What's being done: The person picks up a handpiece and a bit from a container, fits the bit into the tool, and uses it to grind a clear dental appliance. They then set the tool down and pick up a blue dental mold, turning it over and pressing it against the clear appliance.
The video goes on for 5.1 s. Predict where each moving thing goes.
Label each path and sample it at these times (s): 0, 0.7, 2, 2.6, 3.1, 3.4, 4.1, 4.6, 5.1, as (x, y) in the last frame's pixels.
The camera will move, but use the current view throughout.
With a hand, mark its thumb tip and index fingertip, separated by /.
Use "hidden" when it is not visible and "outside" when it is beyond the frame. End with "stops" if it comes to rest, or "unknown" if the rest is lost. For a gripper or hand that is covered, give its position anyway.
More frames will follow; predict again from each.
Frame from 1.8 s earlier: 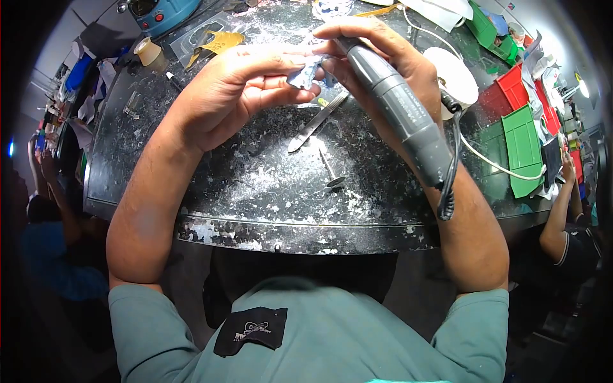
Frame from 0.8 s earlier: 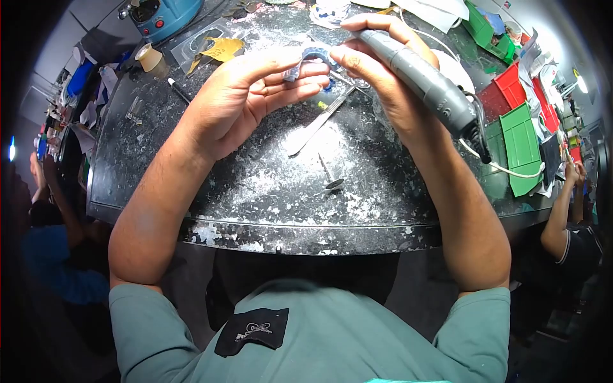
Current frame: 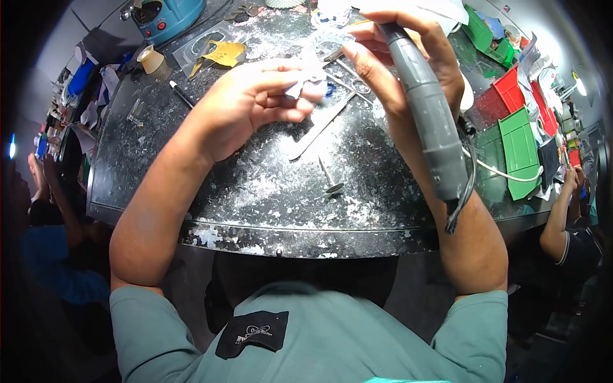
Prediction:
gray rotary handpiece: (428, 107) (437, 83) (437, 109) (440, 112) (426, 110) (426, 116) (420, 128) (419, 128) (441, 105)
clear dental appliance: (329, 39) (303, 42) (299, 52) stops
blue dental arch mold: (305, 80) (278, 100) stops
left hand: (294, 69)/(313, 70) (263, 36)/(289, 13) (289, 66)/(293, 38) (283, 67)/(289, 40) (283, 65)/(292, 38) (285, 66)/(291, 37) (279, 61)/(293, 38) (275, 63)/(291, 39) (294, 69)/(301, 37)
right hand: (353, 57)/(368, 18) (354, 48)/(346, 27) (364, 74)/(351, 49) (360, 73)/(349, 50) (349, 80)/(336, 46) (344, 87)/(336, 49) (336, 91)/(333, 46) (333, 94)/(330, 48) (368, 67)/(360, 46)

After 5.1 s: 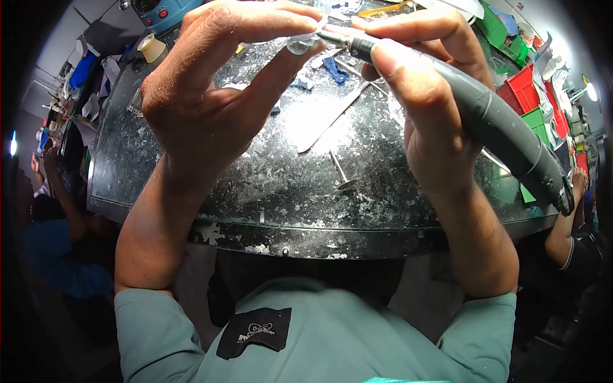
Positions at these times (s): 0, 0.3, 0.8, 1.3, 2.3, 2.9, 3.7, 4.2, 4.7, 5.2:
gray rotary handpiece: (476, 103) (478, 101) (477, 105) (476, 105) (495, 109) (461, 71) (419, 118) (427, 110) (423, 125) (404, 117)
clear dental appliance: (310, 37) (311, 39) (310, 40) (305, 35) (304, 17) (326, 36) (332, 45) (327, 49) (316, 69) (316, 77)
blue dental arch mold: (298, 85) (298, 85) (298, 85) (298, 85) (298, 85) (298, 85) (298, 85) (298, 85) (298, 85) (314, 84)
left hand: (306, 52)/(316, 15) (301, 53)/(307, 18) (293, 55)/(299, 19) (303, 49)/(304, 13) (249, 18)/(288, 4) (297, 39)/(314, 22) (313, 64)/(319, 52) (282, 36)/(286, 52) (291, 74)/(286, 64) (300, 63)/(327, 74)
right hand: (396, 52)/(384, 28) (401, 52)/(392, 28) (397, 56)/(393, 31) (382, 63)/(385, 34) (411, 20)/(419, 9) (355, 49)/(359, 19) (360, 49)/(359, 18) (355, 43)/(359, 17) (344, 49)/(344, 27) (335, 67)/(333, 36)

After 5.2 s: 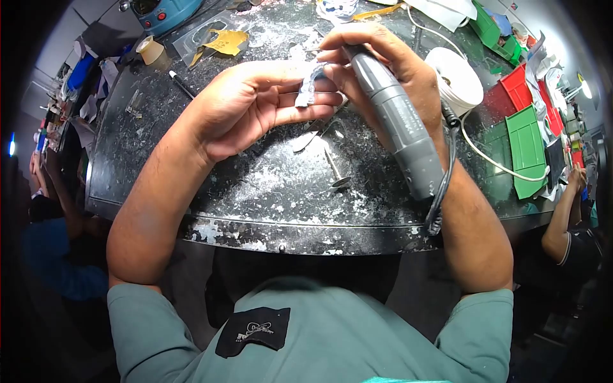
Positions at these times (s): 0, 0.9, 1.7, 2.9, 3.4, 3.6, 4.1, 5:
gray rotary handpiece: (395, 115) (411, 101) (429, 90) (427, 83) (434, 72) (433, 89) (420, 104) (409, 110)
clear dental appliance: (310, 79) (315, 64) (316, 61) (321, 52) (327, 57) (325, 59) stops
blue dental arch mold: (308, 84) (314, 68) (314, 64) (319, 54) (326, 59) (323, 63) stops
left hand: (296, 65)/(321, 75) (313, 65)/(330, 64) (294, 50)/(324, 59) (309, 56)/(324, 50) (316, 62)/(332, 64) (304, 48)/(331, 65) (303, 55)/(326, 65) (296, 48)/(323, 56)
right hand: (329, 68)/(326, 39) (331, 57)/(337, 30) (348, 53)/(354, 28) (345, 47)/(349, 28) (355, 44)/(362, 29) (350, 49)/(359, 28) (346, 57)/(357, 30) (344, 59)/(344, 33)

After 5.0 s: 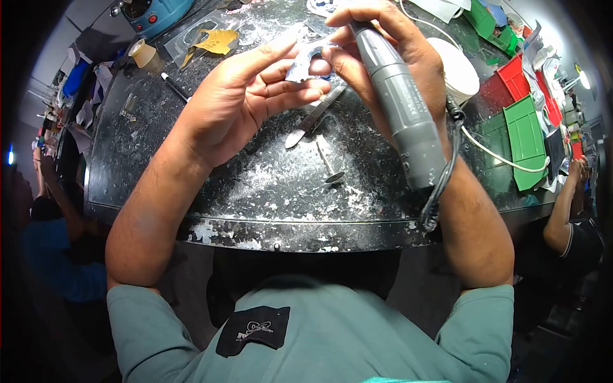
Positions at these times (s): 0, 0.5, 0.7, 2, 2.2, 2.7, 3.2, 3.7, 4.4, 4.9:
gray rotary handpiece: (399, 101) (426, 59) (424, 56) (425, 59) (432, 59) (444, 66) (356, 52) (353, 52) (340, 23) (340, 23)
clear dental appliance: (308, 55) (311, 44) (312, 47) (312, 51) (311, 42) (322, 37) (269, 24) (270, 17) (268, 19) (312, 53)
blue dental arch mold: (307, 57) (311, 45) (312, 49) (312, 54) (311, 45) (322, 40) (268, 26) (271, 20) (268, 22) (310, 54)
left hand: (282, 43)/(310, 50) (293, 44)/(310, 42) (298, 48)/(311, 46) (297, 50)/(302, 82) (281, 34)/(308, 62) (267, 25)/(323, 44) (224, 3)/(281, 19) (221, 2)/(285, 23) (217, 13)/(298, 20) (257, 34)/(346, 48)
right hand: (330, 51)/(329, 25) (338, 36)/(342, 20) (341, 38)/(342, 20) (330, 39)/(331, 40) (332, 35)/(330, 35) (355, 23)/(328, 23) (350, 70)/(368, 81) (352, 74)/(381, 75) (338, 36)/(350, 42) (324, 56)/(313, 27)

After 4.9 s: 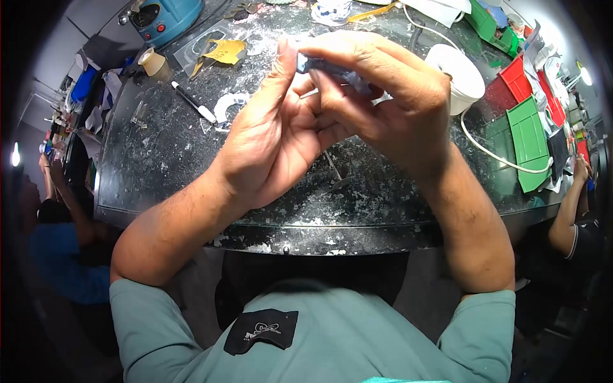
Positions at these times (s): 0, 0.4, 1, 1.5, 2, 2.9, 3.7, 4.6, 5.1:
clear dental appliance: (318, 65) (318, 68) (313, 64) (330, 70) (317, 65) (358, 86) hidden (357, 135) (357, 135)
blue dental arch mold: (316, 66) (315, 67) (313, 64) (323, 69) (311, 66) (219, 18) (264, 41) (276, 52) (279, 51)
dark blue articulating paper scrap: (325, 76) (325, 76) (325, 76) (325, 76) (325, 76) (325, 76) (325, 76) (325, 76) (336, 67)
left hand: (266, 47)/(350, 59) (268, 53)/(346, 65) (271, 49)/(346, 66) (273, 50)/(347, 65) (271, 51)/(339, 66) (192, 21)/(238, 10) (230, 38)/(291, 31) (248, 37)/(302, 43) (249, 38)/(306, 44)
right hand: (330, 67)/(318, 41) (321, 78)/(309, 45) (324, 79)/(316, 40) (328, 82)/(314, 48) (326, 85)/(319, 45) (351, 87)/(344, 67) (338, 55)/(343, 47) (332, 71)/(318, 63) (345, 61)/(345, 48)

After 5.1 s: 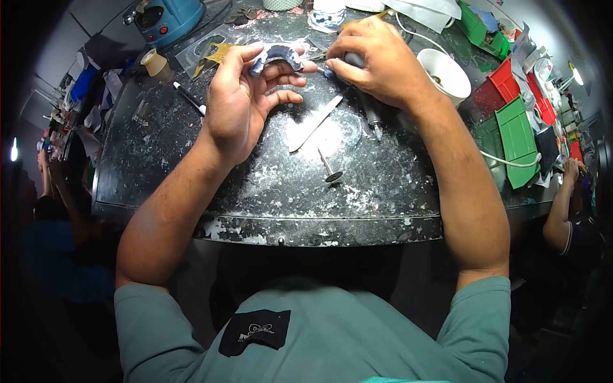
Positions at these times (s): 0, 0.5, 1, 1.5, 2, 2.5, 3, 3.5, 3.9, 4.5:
clear dental appliance: (349, 127) (349, 127) (349, 127) (349, 127) (349, 127) (349, 127) (343, 109) (283, 67) (287, 67) (291, 68)
blue dental arch mold: (278, 55) (282, 55) (280, 71) (302, 75) (303, 63) (265, 27) (274, 42) (295, 71) (298, 71) (300, 72)
dark blue articulating paper scrap: (329, 70) (314, 43) (289, 62) (291, 62) (287, 64) (244, 26) (253, 39) (278, 77) (278, 71) (277, 83)
left hand: (251, 42)/(303, 49) (249, 41)/(304, 49) (258, 48)/(305, 53) (271, 72)/(298, 70) (267, 55)/(304, 50) (222, 33)/(269, 8) (236, 40)/(284, 27) (265, 51)/(305, 56) (257, 63)/(306, 66) (269, 66)/(320, 57)
right hand: (338, 65)/(338, 53) (328, 31)/(323, 28) (315, 45)/(301, 48) (309, 52)/(307, 60) (304, 70)/(295, 55) (322, 35)/(328, 14) (347, 95)/(344, 84) (306, 67)/(294, 51) (307, 71)/(291, 53) (308, 66)/(299, 52)

